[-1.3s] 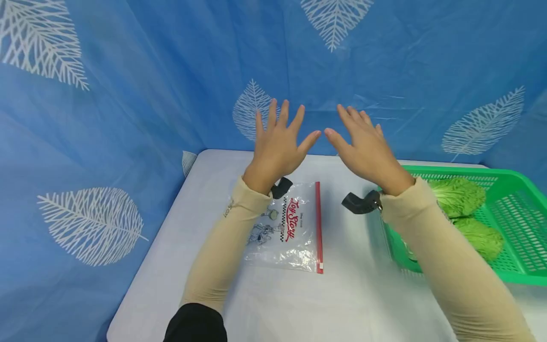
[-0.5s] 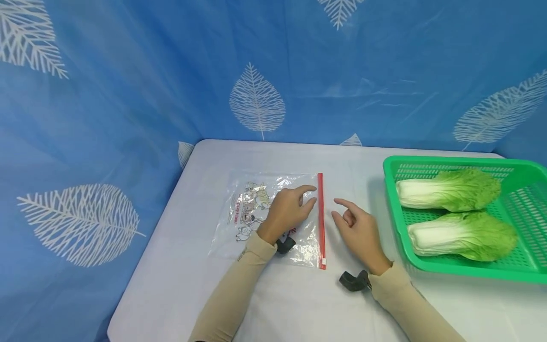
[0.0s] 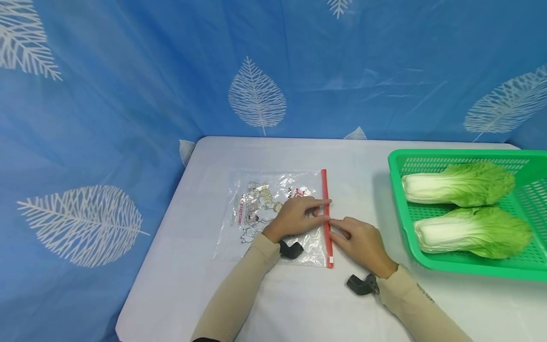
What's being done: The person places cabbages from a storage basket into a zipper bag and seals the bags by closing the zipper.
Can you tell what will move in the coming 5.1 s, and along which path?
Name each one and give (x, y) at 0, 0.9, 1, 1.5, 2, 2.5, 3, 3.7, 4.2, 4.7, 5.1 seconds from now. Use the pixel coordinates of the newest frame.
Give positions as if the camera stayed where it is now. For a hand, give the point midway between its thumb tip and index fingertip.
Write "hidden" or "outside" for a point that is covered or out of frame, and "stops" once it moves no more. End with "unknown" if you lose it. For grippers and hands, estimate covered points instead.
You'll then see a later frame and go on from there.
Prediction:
clear zipper bag with red zip: (277, 217) (275, 217) (275, 218) (277, 218) (284, 219) (290, 219) stops
left hand: (332, 211) (325, 205) (325, 204) (329, 205) (318, 201) (309, 200) (309, 195) stops
right hand: (331, 229) (329, 229) (330, 226) (336, 219) (339, 217) (343, 217) (346, 215) (347, 214) (368, 244) (456, 203) (451, 209)

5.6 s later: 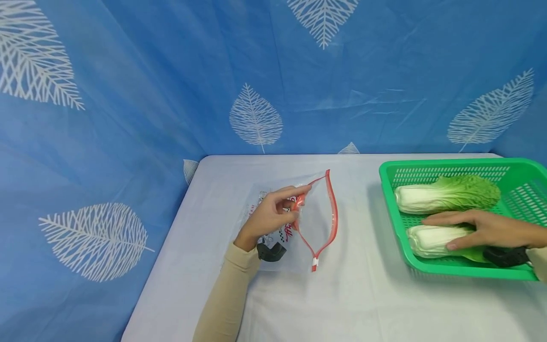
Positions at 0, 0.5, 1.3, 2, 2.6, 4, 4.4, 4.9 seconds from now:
napa cabbage: (458, 239) (457, 237) (454, 232) (446, 221) (389, 236) (343, 253) stops
left hand: (306, 201) (306, 202) (308, 203) (309, 203) (310, 205) (315, 211) stops
right hand: (437, 232) (435, 230) (441, 218) (435, 198) (375, 217) (333, 240) (350, 252) (353, 256)

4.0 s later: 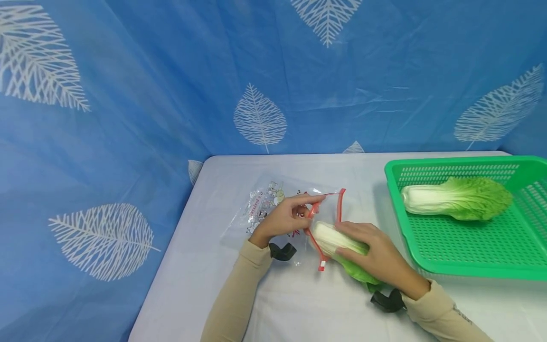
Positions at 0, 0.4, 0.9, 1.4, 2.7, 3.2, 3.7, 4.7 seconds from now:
napa cabbage: (349, 253) (349, 252) (348, 251) (347, 251) (322, 229) (320, 232) (320, 232) (312, 231)
right hand: (338, 240) (355, 252) (359, 256) (357, 255) (330, 231) (331, 235) (340, 234) (331, 229)

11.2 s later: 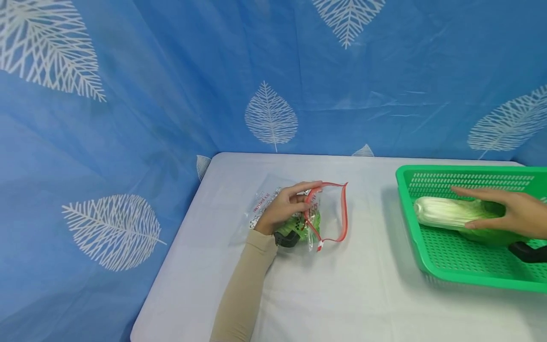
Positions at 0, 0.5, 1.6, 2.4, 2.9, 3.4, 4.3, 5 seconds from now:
napa cabbage: (469, 218) (470, 219) (467, 214) (427, 203) (373, 219) (347, 226) (336, 215) (330, 213)
right hand: (462, 209) (465, 207) (465, 205) (431, 189) (375, 208) (353, 215) (336, 204) (342, 221)

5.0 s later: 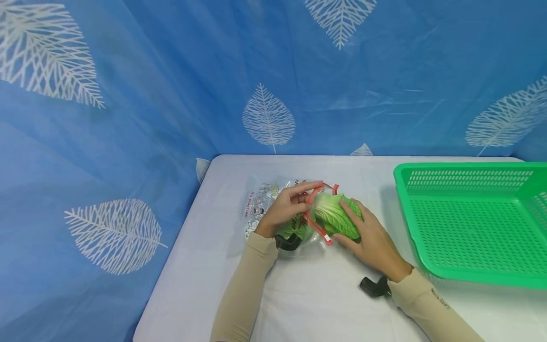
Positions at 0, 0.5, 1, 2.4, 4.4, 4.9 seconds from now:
clear zipper bag with red zip: (285, 214) (286, 214) (289, 213) (293, 212) (347, 171) (341, 173)
napa cabbage: (283, 228) (283, 228) (283, 228) (285, 229) (350, 202) (347, 203)
napa cabbage: (329, 212) (327, 210) (325, 206) (316, 197) (339, 139) (335, 135)
left hand: (319, 194) (319, 195) (324, 199) (297, 178) (313, 130) (310, 125)
right hand: (341, 220) (344, 217) (347, 210) (350, 204) unknown

